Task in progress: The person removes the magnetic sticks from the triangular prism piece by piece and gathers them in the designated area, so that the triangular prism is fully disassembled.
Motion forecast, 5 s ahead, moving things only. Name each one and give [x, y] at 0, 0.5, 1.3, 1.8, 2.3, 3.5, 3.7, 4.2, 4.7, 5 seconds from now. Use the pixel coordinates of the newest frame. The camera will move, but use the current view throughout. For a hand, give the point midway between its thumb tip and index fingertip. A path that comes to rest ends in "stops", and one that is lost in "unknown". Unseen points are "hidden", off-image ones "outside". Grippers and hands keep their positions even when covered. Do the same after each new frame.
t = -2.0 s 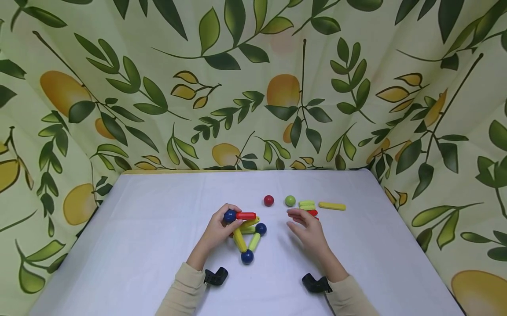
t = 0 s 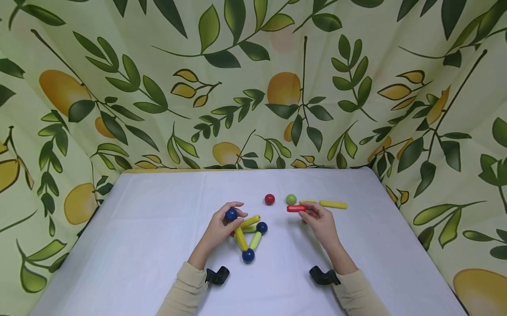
short red magnetic stick: [296, 209] [313, 226] stops
long yellow magnetic stick: [250, 221] [250, 221] [250, 221] [250, 221] [250, 221] [251, 222] [255, 214] [313, 198] [337, 207] [335, 209]
right hand: [302, 209] [320, 226] [326, 225] [296, 222] [260, 219] [259, 221] [268, 215] [326, 199] [352, 208] [351, 210]

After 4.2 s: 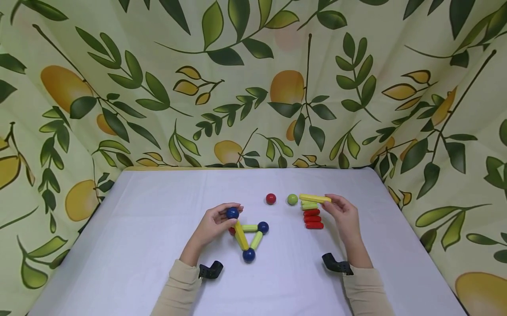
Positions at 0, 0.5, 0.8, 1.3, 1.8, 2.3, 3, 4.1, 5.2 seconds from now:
long yellow magnetic stick: [315, 198] [339, 207] stops
dark blue magnetic ball: [263, 227] [263, 227] [263, 227] [263, 227] [263, 227] [263, 227] [264, 227] [276, 212] [280, 209]
right hand: [328, 200] [354, 209] [353, 210] [355, 211] [358, 208] [314, 207] [262, 231] [275, 213] [282, 207]

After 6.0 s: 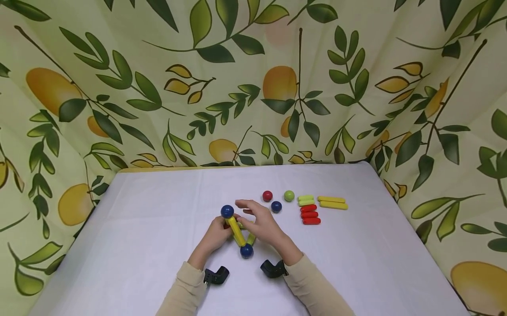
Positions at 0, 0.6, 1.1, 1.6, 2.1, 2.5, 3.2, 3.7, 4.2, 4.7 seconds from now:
dark blue magnetic ball: [227, 212] [227, 211] [229, 211] [230, 210] [231, 209] [244, 200] [256, 207] stops
right hand: [239, 211] [226, 213] [227, 214] [228, 214] [230, 211] [243, 200] [254, 207] [253, 205] [237, 212] [231, 217]

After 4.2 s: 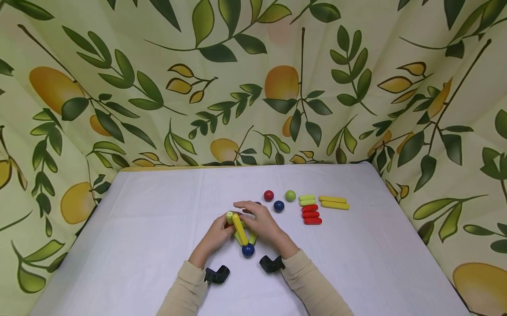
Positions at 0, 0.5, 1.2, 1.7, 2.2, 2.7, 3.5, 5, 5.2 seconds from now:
short lime-green magnetic stick: [230, 217] [232, 216] [237, 210] [270, 211] [312, 225] stops
right hand: [239, 212] [232, 217] [241, 210] [277, 211] [320, 225] [325, 229] [318, 224] [234, 224] [236, 223]

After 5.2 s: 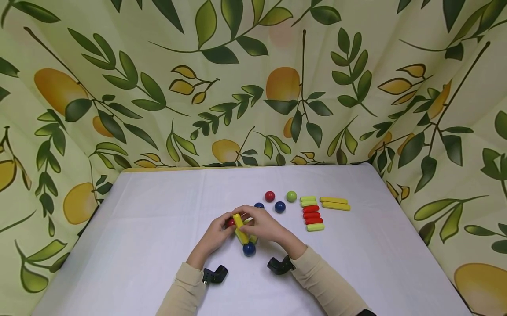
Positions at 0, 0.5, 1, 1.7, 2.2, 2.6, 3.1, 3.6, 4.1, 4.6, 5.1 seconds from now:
long yellow magnetic stick: [241, 227] [243, 221] [273, 216] [339, 207] [337, 211] stops
right hand: [237, 223] [246, 216] [282, 209] [353, 206] [353, 211] [356, 213] [345, 209] [294, 220] [262, 231] [258, 237] [258, 240]

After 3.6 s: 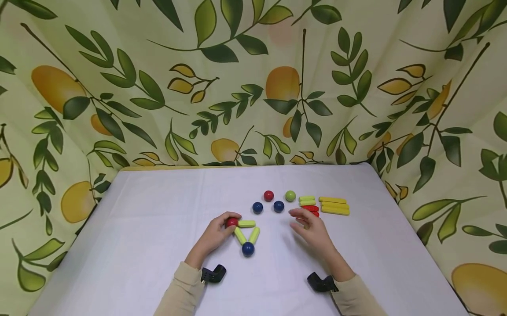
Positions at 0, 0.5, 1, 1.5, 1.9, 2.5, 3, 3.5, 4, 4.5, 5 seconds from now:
short lime-green magnetic stick: [254, 235] [254, 235] [254, 236] [257, 238] [260, 230] [298, 226] [315, 231] stops
right hand: [293, 220] [260, 231] [257, 237] [257, 240] [262, 231] [303, 227] [323, 231] [327, 230] [322, 224] [279, 223] [253, 223]

